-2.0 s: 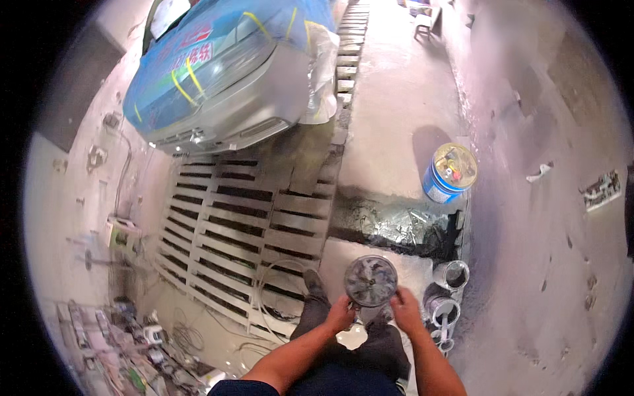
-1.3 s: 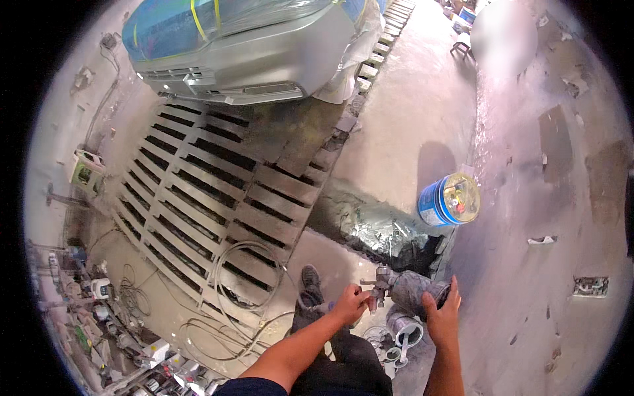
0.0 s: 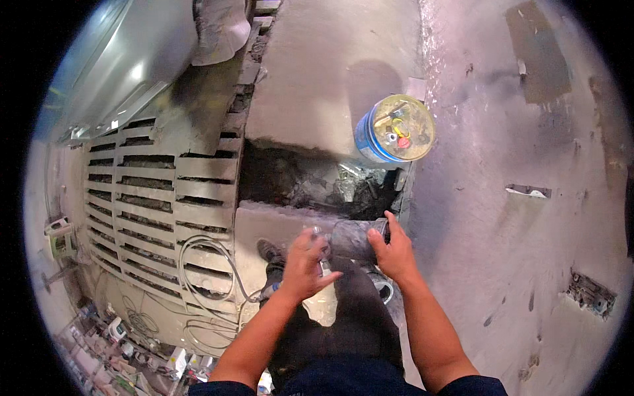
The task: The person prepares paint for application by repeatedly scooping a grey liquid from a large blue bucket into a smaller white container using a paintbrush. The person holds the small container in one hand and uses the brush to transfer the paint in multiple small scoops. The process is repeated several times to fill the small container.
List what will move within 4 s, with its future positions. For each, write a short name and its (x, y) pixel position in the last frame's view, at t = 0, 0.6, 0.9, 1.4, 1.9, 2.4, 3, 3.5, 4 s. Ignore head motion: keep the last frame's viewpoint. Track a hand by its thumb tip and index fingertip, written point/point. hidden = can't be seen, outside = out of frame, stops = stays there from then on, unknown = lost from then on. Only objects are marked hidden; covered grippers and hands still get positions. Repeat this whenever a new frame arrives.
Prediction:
paint spray gun with grey-white cup: (345, 243) (360, 230) (349, 236) (349, 233) (346, 226) (345, 215) (308, 189) (304, 191) (310, 199)
round dark-rimmed cup lid: (380, 239) (386, 219) (377, 222) (382, 221) (391, 227) (385, 217) (378, 207) (423, 141) (421, 136)
left hand: (329, 268)/(320, 238) (355, 254)/(358, 215) (351, 252)/(354, 213) (351, 253)/(352, 211) (337, 236)/(336, 189) (344, 223)/(340, 183) (298, 209)/(308, 217) (308, 228)/(302, 224) (301, 225)/(301, 219)
right hand: (370, 234)/(389, 214) (364, 232)/(382, 200) (370, 249)/(360, 225) (367, 243)/(370, 209) (408, 221)/(375, 214) (364, 237)/(333, 227) (401, 196)/(373, 191) (438, 142)/(433, 142) (381, 122)/(383, 120)

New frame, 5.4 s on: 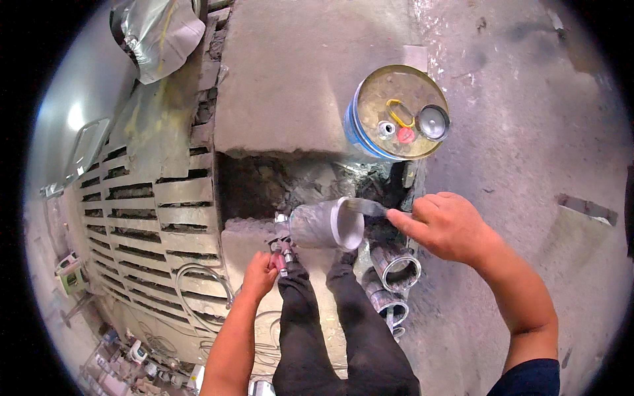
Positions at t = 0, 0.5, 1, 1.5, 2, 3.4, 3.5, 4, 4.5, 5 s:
paint spray gun with grey-white cup: (313, 229) (315, 226) (312, 228) (313, 234) (322, 245) (332, 258) (331, 258) (329, 249) (332, 250) (327, 252)
wooden-handled paintbrush: (381, 212) (384, 246) (382, 265) (372, 256) (407, 287) (382, 278) (385, 281) (413, 264) (444, 268) (429, 250)
left hand: (275, 268)/(272, 265) (274, 265)/(270, 261) (266, 261)/(262, 255) (266, 258)/(264, 252) (277, 264)/(276, 258) (291, 281)/(278, 281) (290, 281)/(277, 281) (286, 272)/(273, 274) (289, 278)/(279, 278) (285, 279)/(277, 280)
right hand: (412, 235)/(393, 222) (405, 253)/(400, 244) (389, 264)/(389, 257) (374, 263)/(372, 254) (414, 281)/(405, 280) (384, 272)/(378, 267) (393, 276)/(386, 270) (415, 267)/(414, 262) (448, 254)/(446, 253) (433, 222)/(427, 231)

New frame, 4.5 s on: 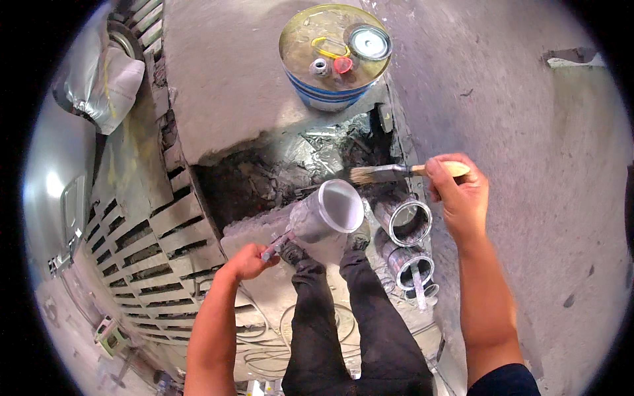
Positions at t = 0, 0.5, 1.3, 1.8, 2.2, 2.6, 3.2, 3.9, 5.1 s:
paint spray gun with grey-white cup: (316, 217) (312, 221) (315, 212) (306, 195) (301, 191) (295, 197) (290, 199) (323, 204) (335, 233)
wooden-handled paintbrush: (408, 171) (383, 163) (390, 166) (387, 204) (393, 180) (377, 184) (381, 185) (393, 217) (389, 175)
left hand: (278, 261)/(269, 264) (275, 264)/(269, 267) (280, 252)/(268, 259) (281, 245)/(270, 255) (286, 250)/(279, 258) (284, 259)/(275, 260) (283, 266)/(272, 268) (292, 260)/(281, 266) (283, 261)/(279, 257)
right hand: (427, 165)/(427, 166) (398, 136)/(397, 150) (412, 147)/(410, 160) (391, 204)/(396, 200) (400, 185)/(402, 184) (412, 173)/(407, 175) (418, 175)/(413, 175) (399, 219)/(402, 210) (385, 149)/(397, 157)

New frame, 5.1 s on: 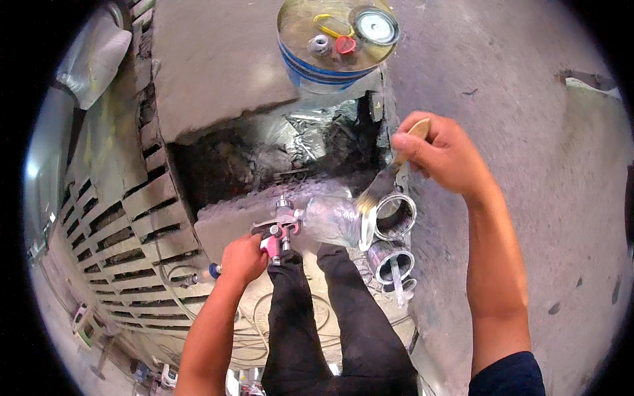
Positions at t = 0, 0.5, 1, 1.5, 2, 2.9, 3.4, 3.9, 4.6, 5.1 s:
paint spray gun with grey-white cup: (319, 224) (312, 228) (292, 193) (286, 186) (306, 205) (303, 200) (308, 164) (304, 163) (291, 217) (283, 234)
wooden-handled paintbrush: (393, 168) (416, 175) (415, 169) (401, 171) (381, 203) (426, 202) (411, 220) (406, 257) (389, 297) (402, 219)
left hand: (263, 251)/(257, 247) (257, 248)/(253, 246) (262, 244)/(251, 249) (266, 254)/(257, 258) (267, 260)/(257, 264) (269, 234)/(262, 233) (286, 207)/(285, 191) (285, 205)/(284, 197) (274, 240)/(279, 230) (247, 247)/(246, 232)
right hand: (392, 139)/(403, 149) (427, 146)/(425, 155) (444, 153)/(436, 158) (430, 170)/(423, 171) (392, 214)/(390, 200) (432, 216)/(435, 211) (418, 231)/(420, 227) (407, 262)/(409, 259) (394, 306)/(392, 300) (388, 242)/(388, 228)

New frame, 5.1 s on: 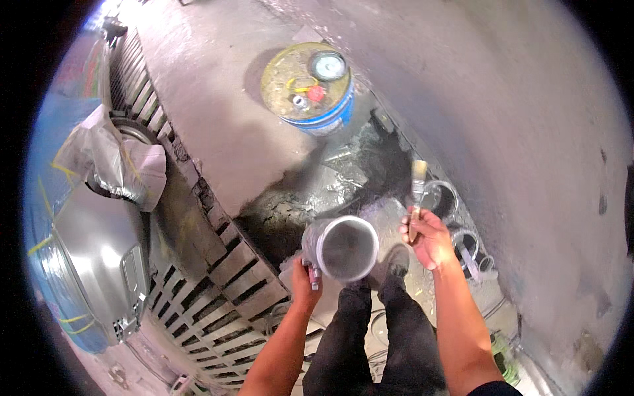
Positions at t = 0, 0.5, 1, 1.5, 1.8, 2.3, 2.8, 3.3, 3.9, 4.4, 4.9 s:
paint spray gun with grey-white cup: (337, 250) (298, 247) (324, 248) (315, 241) (306, 233) (311, 244) (325, 257) (322, 248) (317, 220) (307, 219) (318, 218)
round dark-rimmed cup lid: (328, 66) (328, 66) (330, 67) (339, 87) (352, 163) (379, 220) (399, 239) (397, 243) (375, 254) (366, 252) (372, 256)
wooden-handled paintbrush: (417, 198) (368, 72) (356, 51) (382, 65) (404, 146) (422, 212) (434, 228) (435, 236) (415, 252) (419, 260) (409, 270)
left hand: (312, 269)/(307, 257) (297, 266)/(298, 259) (311, 271)/(310, 265) (305, 268)/(302, 263) (293, 267)/(291, 265) (291, 293)/(283, 280) (306, 310)/(298, 295) (326, 288)/(324, 285) (352, 265)/(349, 268) (346, 263)/(342, 266) (352, 265)/(348, 270)
right hand: (413, 221)/(410, 210) (353, 85)/(357, 89) (349, 68)/(360, 70) (360, 88)/(367, 86) (374, 170)/(378, 162) (392, 229)/(392, 220) (408, 246)/(405, 238) (408, 250)/(407, 243) (391, 266)/(392, 258) (425, 280)/(431, 272) (417, 279)/(419, 270)

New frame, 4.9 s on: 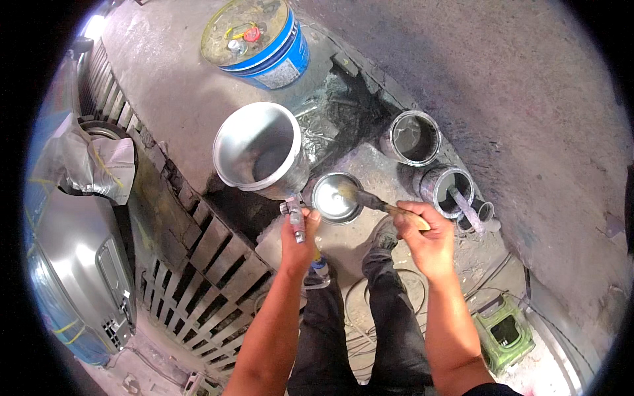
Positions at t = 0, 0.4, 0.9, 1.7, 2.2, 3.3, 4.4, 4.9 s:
paint spray gun with grey-white cup: (266, 160) (269, 163) (274, 158) (287, 154) (282, 153) (286, 153) stops
round dark-rimmed cup lid: (337, 198) (340, 203) (345, 209) stops
wooden-handled paintbrush: (384, 207) (364, 228) (383, 209) (374, 224) (390, 215) (378, 223) (379, 221) (373, 218)
right hand: (397, 218)/(398, 207) (373, 230)/(371, 224) (382, 225)/(384, 214) (373, 229)/(375, 219) (394, 223)/(391, 219) (384, 221)/(385, 217) (386, 220)/(387, 217) (385, 219)/(381, 218)

